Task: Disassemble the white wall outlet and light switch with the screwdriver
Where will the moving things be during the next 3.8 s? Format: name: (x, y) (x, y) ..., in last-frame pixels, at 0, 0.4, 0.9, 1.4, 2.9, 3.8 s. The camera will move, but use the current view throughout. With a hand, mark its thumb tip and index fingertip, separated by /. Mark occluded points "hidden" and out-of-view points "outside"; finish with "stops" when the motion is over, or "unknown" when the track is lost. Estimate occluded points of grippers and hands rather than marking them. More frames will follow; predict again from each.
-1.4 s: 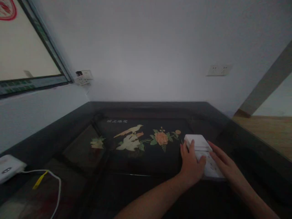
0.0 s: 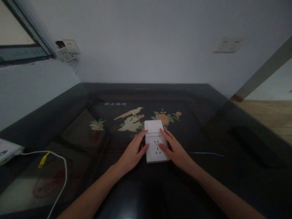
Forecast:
white wall outlet: (156, 148) (158, 150) (158, 149) (157, 151) (160, 151) (150, 167)
white light switch: (154, 127) (168, 128) (181, 127) stops
yellow and black screwdriver: hidden hidden (139, 145) (139, 147) (178, 146) (169, 145)
left hand: (148, 144)/(148, 131) (155, 163)/(152, 136) (139, 142)/(140, 135) (139, 147)/(144, 142) (153, 161)/(153, 142) (150, 148)/(155, 147)
right hand: (160, 143)/(159, 129) (177, 139)/(174, 130) (183, 145)/(178, 137) (168, 164)/(156, 150) (172, 151)/(170, 142) (170, 162)/(163, 144)

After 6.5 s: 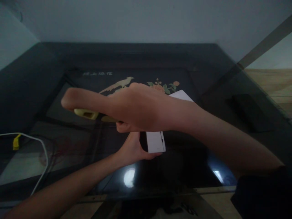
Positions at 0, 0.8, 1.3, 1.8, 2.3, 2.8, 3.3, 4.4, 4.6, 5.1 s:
white wall outlet: (156, 142) (155, 135) (155, 135) (156, 139) (157, 142) (158, 138) stops
yellow and black screwdriver: (98, 116) (138, 90) (181, 93) (100, 99) (97, 108) (98, 117) (152, 61) (180, 88) (173, 88) (178, 88)
left hand: (161, 153)/(152, 128) (162, 153)/(150, 118) (162, 154)/(152, 117) (160, 153)/(150, 123) (161, 152)/(150, 124) (161, 152)/(150, 123) (161, 153)/(154, 122) (163, 156)/(158, 120) (163, 156)/(156, 122) (163, 156)/(156, 122)
right hand: (112, 115)/(71, 103) (131, 99)/(109, 69) (186, 41)/(184, 70) (68, 108)/(94, 115) (82, 111)/(95, 111) (80, 132)/(95, 130) unknown

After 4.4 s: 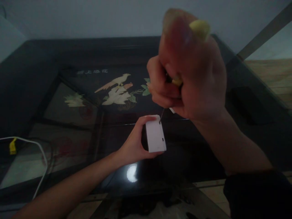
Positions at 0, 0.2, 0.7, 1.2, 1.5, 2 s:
yellow and black screwdriver: (176, 83) hidden hidden (85, 113) (88, 119) (86, 119)
left hand: (163, 153)/(156, 118) (162, 153)/(154, 119) (162, 153)/(154, 120) (161, 152)/(149, 117) (162, 151)/(151, 121) (161, 150)/(150, 121)

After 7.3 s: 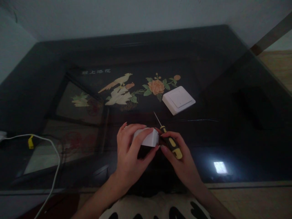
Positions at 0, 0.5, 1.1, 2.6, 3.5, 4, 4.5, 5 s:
white wall outlet: (146, 137) (146, 137) (145, 137) (135, 126) (140, 132) (140, 131) (140, 130) (141, 133)
yellow and black screwdriver: (169, 141) (183, 149) (184, 161) (161, 152) (170, 152) (172, 162) (168, 160) (169, 161)
left hand: (153, 143)/(152, 131) (159, 143)/(153, 126) (163, 143)/(133, 120) (144, 131)/(136, 115) (153, 136)/(148, 123) (152, 135)/(140, 119) (151, 135)/(142, 120) (152, 135)/(144, 121)
right hand: (160, 146)/(162, 138) (184, 157)/(179, 148) (182, 163)/(175, 150) (162, 159)/(157, 140) (168, 157)/(166, 138) (172, 168)/(169, 151) (167, 166)/(164, 147) unknown

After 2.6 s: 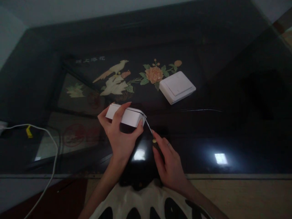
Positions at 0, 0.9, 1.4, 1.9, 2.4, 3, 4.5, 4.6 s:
white wall outlet: (127, 116) (133, 121) (133, 120) (132, 120) (134, 122) (127, 119) (124, 115) (121, 115)
yellow and black screwdriver: (155, 142) (164, 142) (166, 152) (162, 151) (163, 151) (164, 152) (153, 144) (150, 143)
left hand: (138, 121)/(128, 104) (147, 126)/(140, 112) (146, 125)/(131, 107) (145, 125)/(134, 109) (146, 125)/(137, 110) (141, 123)/(124, 108) (140, 121)/(110, 109) (139, 121)/(112, 108)
right hand: (156, 149)/(150, 130) (162, 147)/(160, 128) (166, 158)/(162, 141) (161, 156)/(158, 137) unknown

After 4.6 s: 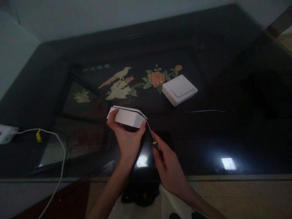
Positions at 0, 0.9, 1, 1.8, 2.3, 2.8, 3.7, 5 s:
white wall outlet: (128, 117) (122, 119) (121, 120) (121, 122) (122, 122) (123, 120) (128, 119) (133, 128)
yellow and black screwdriver: (156, 145) (148, 143) (149, 143) (153, 146) (157, 147) (159, 144) (159, 147) (165, 124)
left hand: (144, 123)/(119, 111) (138, 123)/(111, 114) (138, 122)/(107, 113) (131, 121)/(97, 112) (138, 123)/(96, 112) (143, 126)/(115, 113) (146, 129)/(125, 113) (143, 141)/(121, 111)
right hand: (156, 150)/(151, 133) (148, 148)/(144, 129) (149, 148)/(144, 129) (154, 152)/(146, 134) (159, 152)/(151, 133) (163, 150)/(153, 134) (156, 145)/(151, 131) (166, 129)/(156, 121)

